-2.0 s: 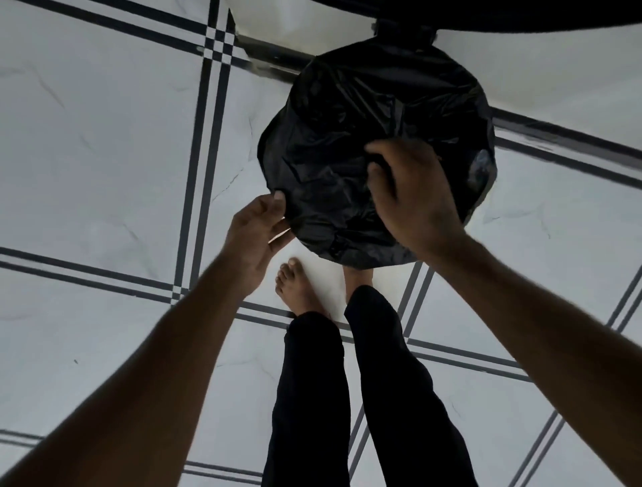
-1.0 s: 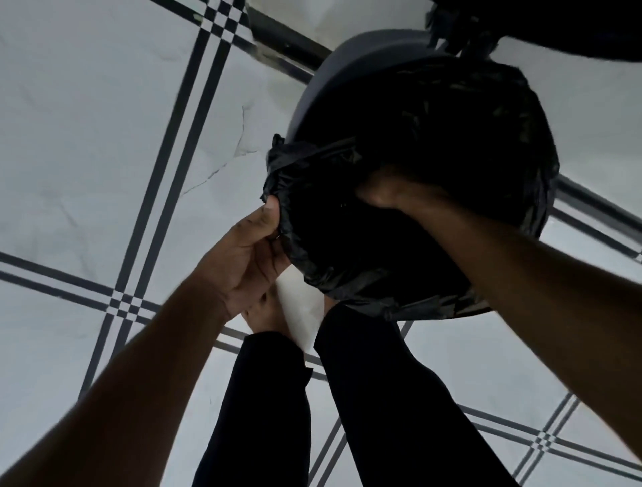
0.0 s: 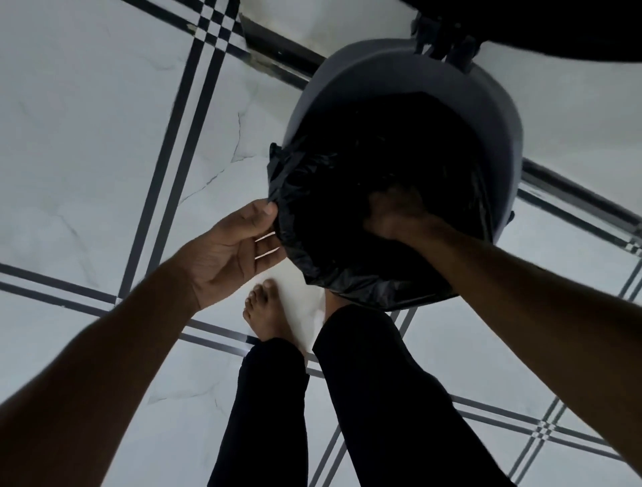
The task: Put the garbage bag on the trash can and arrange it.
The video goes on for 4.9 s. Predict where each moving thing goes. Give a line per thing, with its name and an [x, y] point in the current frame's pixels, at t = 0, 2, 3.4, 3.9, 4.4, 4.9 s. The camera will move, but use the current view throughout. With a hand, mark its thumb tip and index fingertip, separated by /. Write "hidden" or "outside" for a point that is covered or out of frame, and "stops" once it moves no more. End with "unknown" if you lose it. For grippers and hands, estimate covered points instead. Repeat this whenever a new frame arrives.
black garbage bag: [383, 201] [379, 166] [391, 180] [400, 169] [402, 173] [398, 169]
left hand: [276, 207]/[291, 202] [255, 268]/[252, 264] [292, 256]/[294, 244] [265, 203]/[283, 183] [272, 133]/[267, 136] [270, 139]/[293, 128]
right hand: [357, 218]/[366, 200] [518, 106]/[509, 92] [449, 286]/[447, 288] [546, 196]/[520, 223] [526, 172]/[544, 165] [514, 129]/[505, 114]

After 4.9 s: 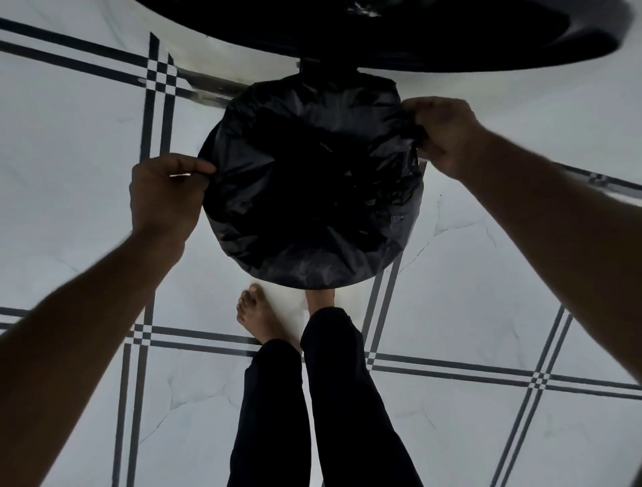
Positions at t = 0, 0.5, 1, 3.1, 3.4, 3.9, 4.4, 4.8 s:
left hand: [201, 176]/[215, 166] [244, 91]/[248, 107] [249, 283]/[251, 280] [206, 93]/[210, 99] [220, 109]/[234, 146] [219, 223]/[206, 195] [265, 280]/[255, 258] [273, 289]/[269, 277]
right hand: [406, 126]/[396, 115] [373, 87]/[370, 80] [368, 77]/[364, 86] [351, 168]/[340, 153] [379, 104]/[390, 84] [417, 191]/[389, 201] [408, 207]/[409, 217] [405, 243]/[401, 233]

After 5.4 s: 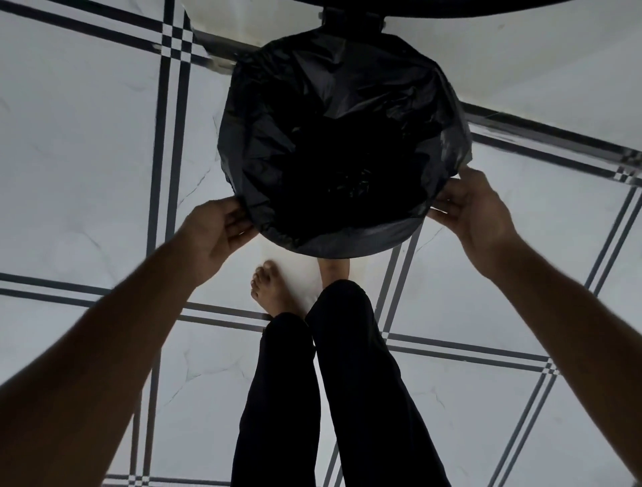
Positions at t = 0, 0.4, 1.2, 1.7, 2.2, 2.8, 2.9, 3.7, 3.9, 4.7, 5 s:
left hand: [241, 204]/[257, 200] [214, 181]/[248, 188] [212, 181]/[256, 197] [215, 184]/[257, 193] [227, 106]/[230, 111] [268, 54]/[271, 69] outside/[276, 37] [222, 162]/[244, 165] [226, 178]/[245, 175] [221, 184]/[241, 181] [224, 183]/[249, 176]
right hand: [455, 173]/[429, 180] [470, 158]/[404, 161] [439, 216]/[399, 222] [462, 193]/[422, 202] [438, 106]/[445, 94] [413, 43]/[406, 40] [384, 46]/[381, 50] [453, 115]/[451, 124] [462, 110]/[441, 136] [462, 194]/[429, 196] [412, 223]/[374, 229]

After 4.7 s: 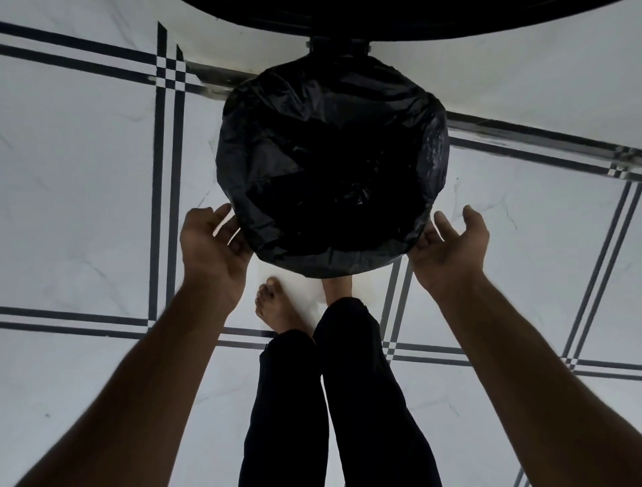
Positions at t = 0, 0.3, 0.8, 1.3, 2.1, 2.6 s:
round dark trash can lid: [396, 17] [396, 17] [396, 17] [396, 17] [348, 58] [335, 173]
left hand: [219, 211]/[238, 207] [222, 210]/[246, 202] [216, 210]/[251, 214] [206, 193]/[249, 208] [115, 41]/[159, 42] [302, 266]/[269, 238]
right hand: [456, 205]/[425, 208] [409, 236]/[372, 244] [445, 220]/[408, 228] [467, 168]/[439, 188] [557, 71]/[544, 78] [425, 231]/[417, 210]

